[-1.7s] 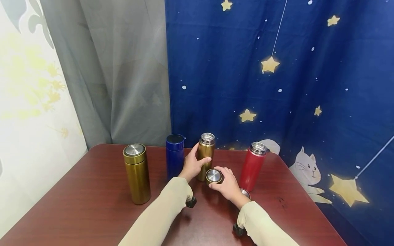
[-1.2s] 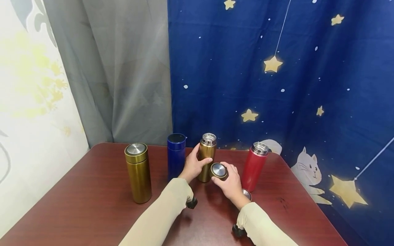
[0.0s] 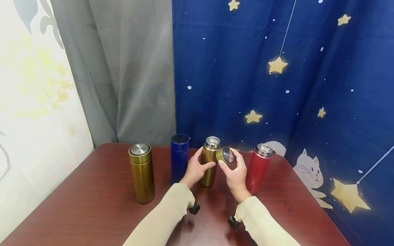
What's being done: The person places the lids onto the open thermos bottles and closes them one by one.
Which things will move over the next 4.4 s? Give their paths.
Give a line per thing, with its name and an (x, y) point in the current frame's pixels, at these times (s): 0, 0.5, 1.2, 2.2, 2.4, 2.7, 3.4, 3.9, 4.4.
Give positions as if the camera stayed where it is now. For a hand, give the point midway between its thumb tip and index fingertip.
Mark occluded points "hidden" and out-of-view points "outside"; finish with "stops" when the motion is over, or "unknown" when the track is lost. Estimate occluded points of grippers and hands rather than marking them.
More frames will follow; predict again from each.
gold thermos lid with steel top: (226, 156) (223, 144) (219, 140) (213, 141) stops
right hand: (222, 155) (220, 143) (215, 137) (209, 139) stops

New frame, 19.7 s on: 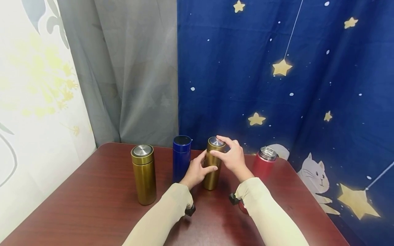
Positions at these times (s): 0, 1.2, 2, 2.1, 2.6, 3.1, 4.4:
left hand: (210, 157) (209, 157) (208, 158) (207, 159) (205, 162) (215, 171) (257, 166)
right hand: (210, 144) (210, 144) (220, 155) (221, 158) (228, 174) (235, 187) (241, 203)

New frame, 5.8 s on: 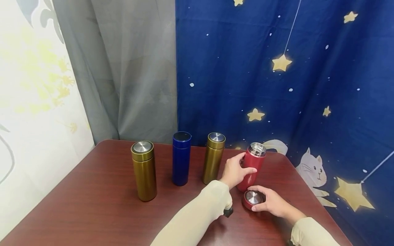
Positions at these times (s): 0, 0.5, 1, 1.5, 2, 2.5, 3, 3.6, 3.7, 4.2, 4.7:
red thermos lid with steel top: (252, 200) (262, 190) (266, 178) (271, 169) (273, 159) (274, 153) (262, 147) (256, 146) stops
right hand: (246, 199) (255, 189) (261, 177) (265, 167) (268, 157) (268, 149) (258, 144) (252, 143) (251, 143) (251, 145) (250, 146)

